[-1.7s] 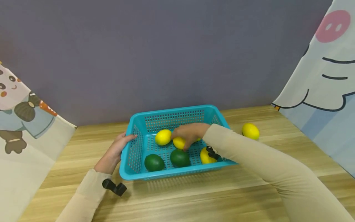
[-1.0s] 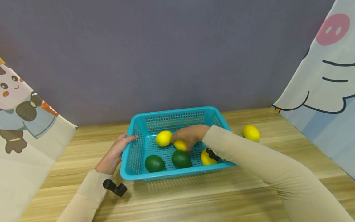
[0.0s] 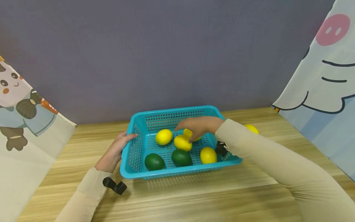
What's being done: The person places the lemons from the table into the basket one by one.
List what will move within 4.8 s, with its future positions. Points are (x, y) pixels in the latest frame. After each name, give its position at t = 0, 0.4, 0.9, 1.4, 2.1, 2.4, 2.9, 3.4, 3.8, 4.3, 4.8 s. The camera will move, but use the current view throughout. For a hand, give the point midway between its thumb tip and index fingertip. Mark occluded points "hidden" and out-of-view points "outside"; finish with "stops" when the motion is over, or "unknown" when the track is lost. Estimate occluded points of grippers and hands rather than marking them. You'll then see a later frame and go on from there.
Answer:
right hand: (183, 138) (192, 131) (210, 120) (223, 116) (236, 118) (240, 119) (247, 120) (251, 125) (250, 129) (248, 131) (250, 128)

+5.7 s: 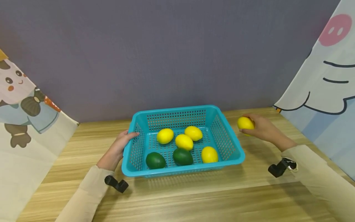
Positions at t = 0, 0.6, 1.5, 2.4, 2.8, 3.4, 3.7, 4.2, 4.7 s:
yellow lemon: (246, 125) (240, 120) (221, 120) (207, 113) (204, 115) (203, 122) (205, 125) (206, 129) (206, 132)
right hand: (245, 124) (239, 119) (219, 120) (204, 112) (201, 114) (200, 120) (201, 123) (202, 128) (201, 133)

